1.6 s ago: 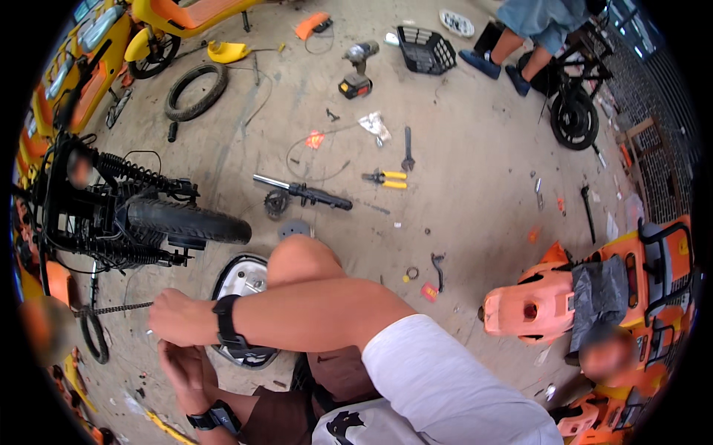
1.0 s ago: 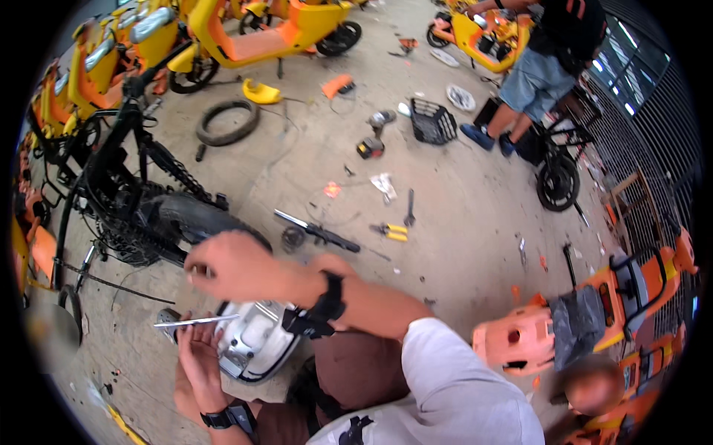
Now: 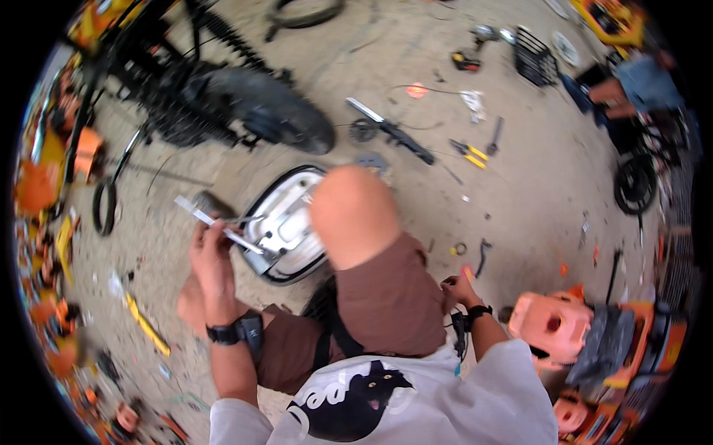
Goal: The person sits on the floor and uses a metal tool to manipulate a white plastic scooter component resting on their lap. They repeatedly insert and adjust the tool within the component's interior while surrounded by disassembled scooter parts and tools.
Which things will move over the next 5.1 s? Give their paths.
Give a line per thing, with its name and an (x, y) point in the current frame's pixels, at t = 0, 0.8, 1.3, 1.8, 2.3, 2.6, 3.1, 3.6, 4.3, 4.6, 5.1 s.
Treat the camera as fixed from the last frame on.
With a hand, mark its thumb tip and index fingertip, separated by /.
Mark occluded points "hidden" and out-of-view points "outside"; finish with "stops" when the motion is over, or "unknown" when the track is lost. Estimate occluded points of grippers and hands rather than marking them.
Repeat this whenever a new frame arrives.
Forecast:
silver T-handle socket wrench: (217, 225) (278, 210) (235, 204) (239, 174) (221, 193) (229, 186) (240, 194) (230, 203) (233, 208) (233, 211) (235, 217)
left hand: (214, 222)/(216, 213) (281, 236)/(280, 226) (207, 236)/(219, 227) (335, 226)/(329, 229) (330, 224)/(324, 224) (335, 214)/(330, 213) (320, 232)/(312, 231) (283, 246)/(279, 246) (280, 260)/(275, 257) stops
right hand: (444, 285)/(443, 285) (261, 197)/(241, 181) (259, 199)/(265, 184) (262, 175)/(273, 160) (250, 187)/(262, 176) (254, 186)/(266, 173) (265, 186)/(267, 170) (246, 196)/(251, 182) (250, 202)/(253, 186) (249, 204)/(253, 188) (253, 211)/(258, 196)

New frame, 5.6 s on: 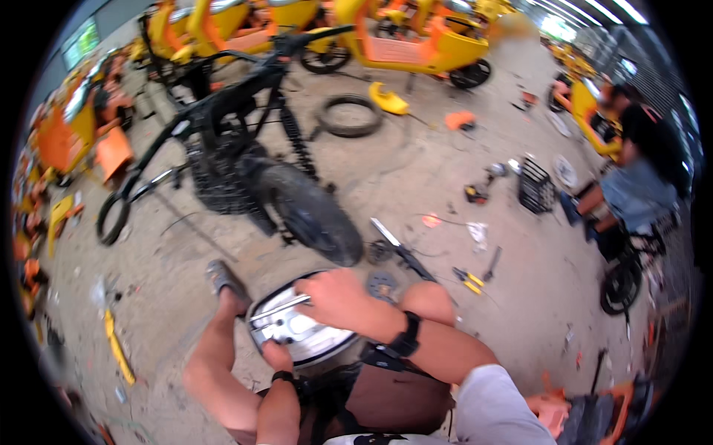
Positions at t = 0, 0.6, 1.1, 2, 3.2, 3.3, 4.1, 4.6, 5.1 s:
silver T-handle socket wrench: (284, 306) (277, 317) (275, 318) (279, 321) stops
right hand: (302, 307)/(304, 293) (295, 317)/(297, 304) (295, 317)/(296, 304) (296, 320)/(297, 305) stops

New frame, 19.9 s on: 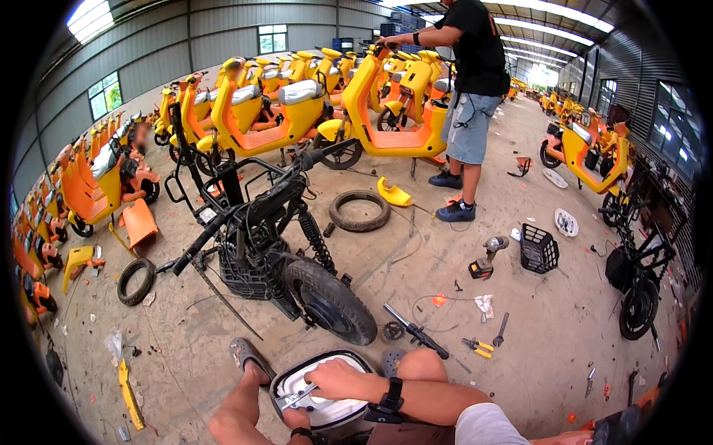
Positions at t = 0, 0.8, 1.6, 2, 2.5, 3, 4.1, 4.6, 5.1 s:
left hand: (302, 408)/(291, 403) (306, 410)/(283, 385) (312, 421)/(285, 389) (318, 423)/(291, 392) (298, 406)/(292, 401) (302, 411)/(295, 410) stops

